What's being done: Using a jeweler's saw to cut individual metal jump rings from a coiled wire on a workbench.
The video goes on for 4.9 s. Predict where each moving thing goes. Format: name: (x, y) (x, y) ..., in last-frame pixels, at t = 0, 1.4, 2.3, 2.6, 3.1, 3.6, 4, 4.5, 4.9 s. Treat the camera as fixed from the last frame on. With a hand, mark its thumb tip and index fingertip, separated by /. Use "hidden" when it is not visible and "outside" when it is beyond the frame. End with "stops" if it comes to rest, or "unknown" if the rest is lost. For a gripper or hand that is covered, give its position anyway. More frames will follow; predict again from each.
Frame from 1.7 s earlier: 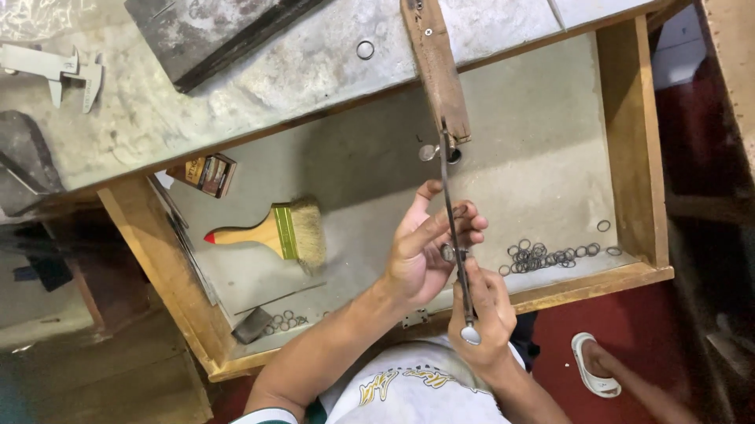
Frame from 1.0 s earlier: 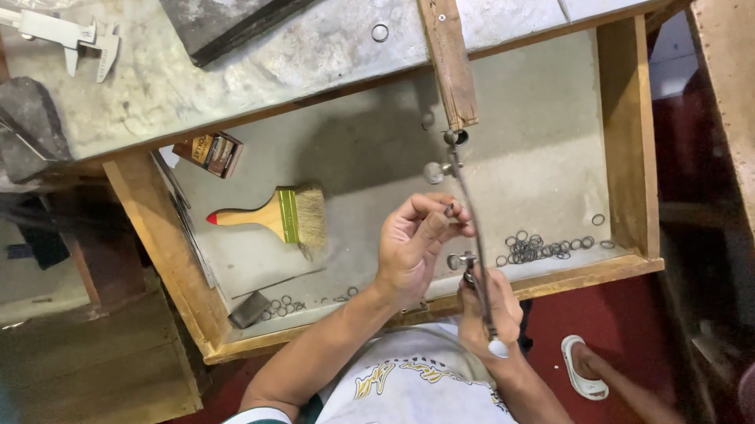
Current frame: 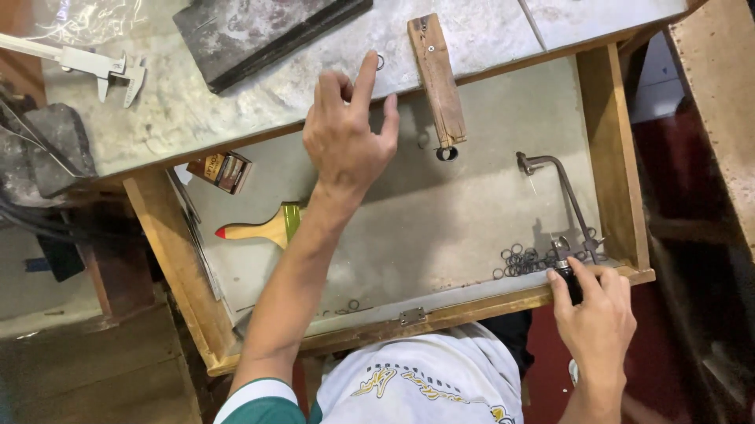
jeweler's saw with black handle: (571, 224) (555, 226) stops
dark wire coil: (447, 153) (457, 157) (456, 256) (463, 265) (470, 273) (472, 278) (473, 279) (475, 283) (476, 289)
small metal jump ring: (376, 61) (415, 208) (441, 250) (444, 261) (450, 271) hidden hidden hidden hidden
left hand: (391, 99)/(372, 65) (414, 217)/(412, 210) (443, 262)/(439, 251) (445, 272)/(440, 262) (452, 281)/(447, 271) (451, 286)/(450, 281) (451, 286)/(448, 280) (449, 293)/(451, 283) (445, 297)/(452, 290)
right hand: (553, 277)/(570, 260) (450, 165)/(466, 155) (471, 260)/(467, 239) (467, 273)/(473, 247) (474, 283)/(483, 253) (478, 288)/(487, 259) (480, 288)/(487, 262) (480, 294)/(486, 270) (480, 302)/(488, 275)

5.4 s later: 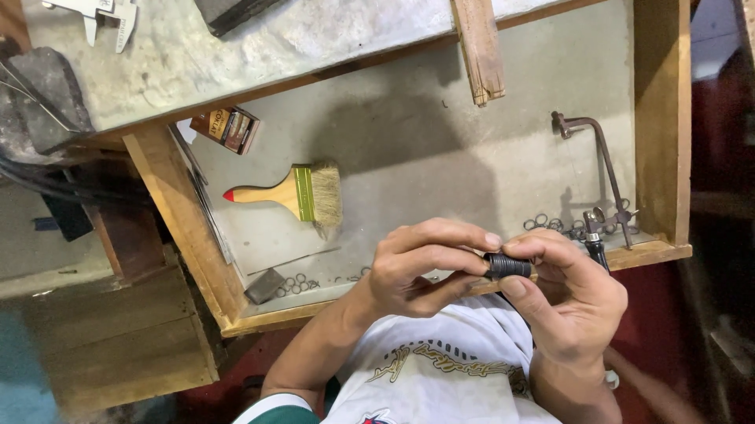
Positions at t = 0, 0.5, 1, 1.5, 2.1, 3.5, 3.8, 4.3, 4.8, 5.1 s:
dark wire coil: (508, 266) (502, 262) (495, 251) (469, 240) (469, 250) (492, 238) (490, 236) stops
thin pointed metal rod: hidden hidden hidden hidden (648, 23) (573, 329) (566, 328) stops
left hand: (481, 277)/(484, 267) (470, 269)/(477, 261) (467, 259)/(471, 251) (441, 250)/(443, 244) (440, 263)/(442, 253) (466, 250)/(466, 239) stops
right hand: (509, 281)/(518, 249) (505, 275)/(514, 245) (580, 221)/(563, 194) outside (632, 51)/(623, 46) (513, 270)/(538, 281) (502, 270)/(525, 278) stops

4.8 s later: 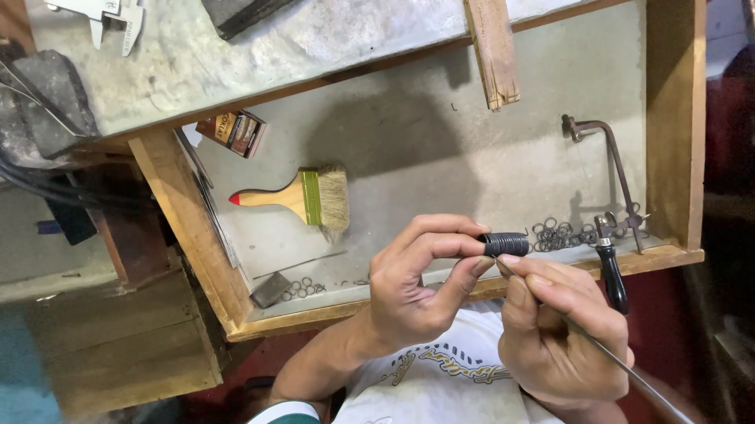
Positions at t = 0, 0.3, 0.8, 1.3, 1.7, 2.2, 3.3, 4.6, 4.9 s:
dark wire coil: (505, 244) (505, 244) (499, 240) (492, 232) (482, 240) (483, 237) (497, 266) (487, 271) (488, 271)
thin pointed metal rod: (596, 343) (596, 341) (598, 340) (606, 328) (649, 49) hidden outside stops
left hand: (483, 258)/(480, 247) (481, 258)/(479, 248) (479, 253)/(476, 244) (471, 244)/(469, 237) (460, 246)/(460, 239) (464, 242)/(462, 232) (470, 264)/(480, 257) (469, 258)/(478, 258) (469, 257)/(478, 256)
right hand: (517, 278)/(544, 286) (517, 276)/(542, 287) (507, 274)/(527, 274) (505, 263)/(520, 263) (615, 88)/(610, 81) unknown

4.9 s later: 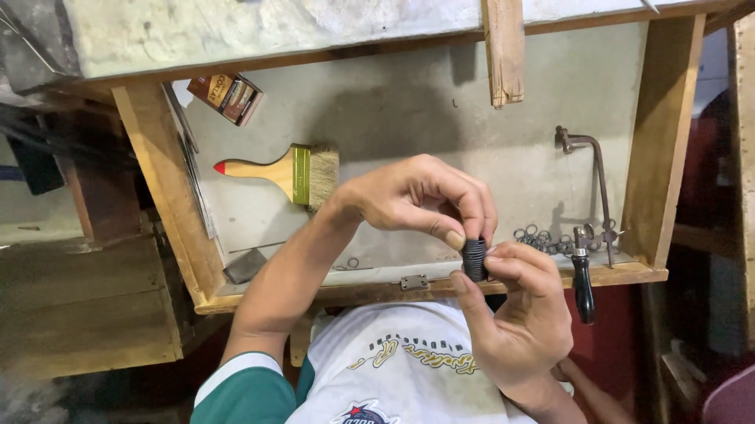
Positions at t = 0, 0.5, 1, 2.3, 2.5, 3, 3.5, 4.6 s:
jeweler's saw with black handle: (592, 212) (592, 212) (592, 212) (592, 212) (592, 212) (609, 196) (638, 81) outside
dark wire coil: (475, 260) (476, 259) (483, 234) (495, 209) (491, 206) (495, 184) (484, 160) (492, 126)
left hand: (460, 243)/(468, 245) (462, 241)/(470, 243) (474, 222)/(481, 225) (496, 162)/(498, 153) (488, 201)/(497, 182) (490, 184)/(496, 169) (480, 156)/(483, 141) (482, 117)/(485, 108)
right hand: (462, 275)/(496, 264) (462, 274)/(497, 262) (473, 249)/(506, 238) (501, 215)/(511, 197) (505, 203)/(508, 182) (573, 260)/(578, 259) (530, 189)/(538, 186) (487, 129)/(508, 125)

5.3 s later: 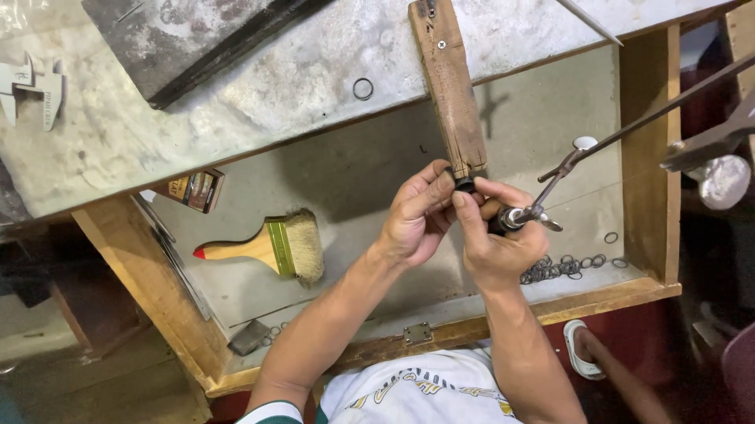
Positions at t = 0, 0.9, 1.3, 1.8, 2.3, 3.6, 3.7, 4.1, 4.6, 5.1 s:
jeweler's saw with black handle: (613, 151) (597, 179) (520, 188) (544, 193) (502, 177) (490, 211) (487, 211) (481, 211) (481, 206) (480, 223)
left hand: (453, 174)/(458, 175) (455, 180)/(454, 159) (460, 182)/(459, 160) (456, 182)/(459, 166) (455, 180)/(455, 163) (457, 184)/(458, 156) (456, 184)/(456, 155) (456, 183)/(456, 158) (456, 183)/(457, 155) (452, 181)/(454, 162)
right hand: (461, 188)/(483, 180) (499, 232)/(527, 183) (505, 232)/(509, 200) (512, 236)/(517, 202) (497, 217)/(493, 189) (483, 273)/(493, 238) (484, 273)/(491, 241) (480, 274)/(486, 250) (479, 266)/(484, 240) (478, 277)/(480, 253)

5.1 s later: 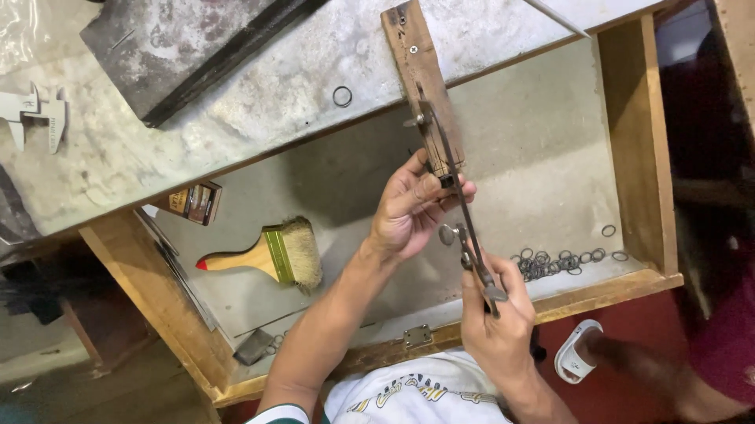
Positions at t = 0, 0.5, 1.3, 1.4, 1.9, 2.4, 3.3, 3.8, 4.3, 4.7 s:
jeweler's saw with black handle: (465, 221) (458, 202) (458, 196) (458, 201) (468, 234) (461, 207) (467, 223) (461, 209) (454, 244) (471, 276)
left hand: (437, 182)/(439, 163) (436, 180)/(442, 160) (437, 180)/(446, 162) (435, 179)/(446, 157) (436, 181)/(447, 158) (438, 181)/(448, 159) (437, 181)/(447, 157) (438, 179)/(446, 158) (440, 203)/(439, 158) (439, 263)/(444, 233)
right hand: (466, 276)/(468, 251) (463, 261)/(467, 235) (462, 259)/(465, 235) (461, 262)/(467, 236) (470, 286)/(478, 253) (463, 266)/(472, 234) (469, 282)/(479, 249) (465, 268)/(470, 238) (461, 291)/(473, 265) (467, 323)/(468, 296)

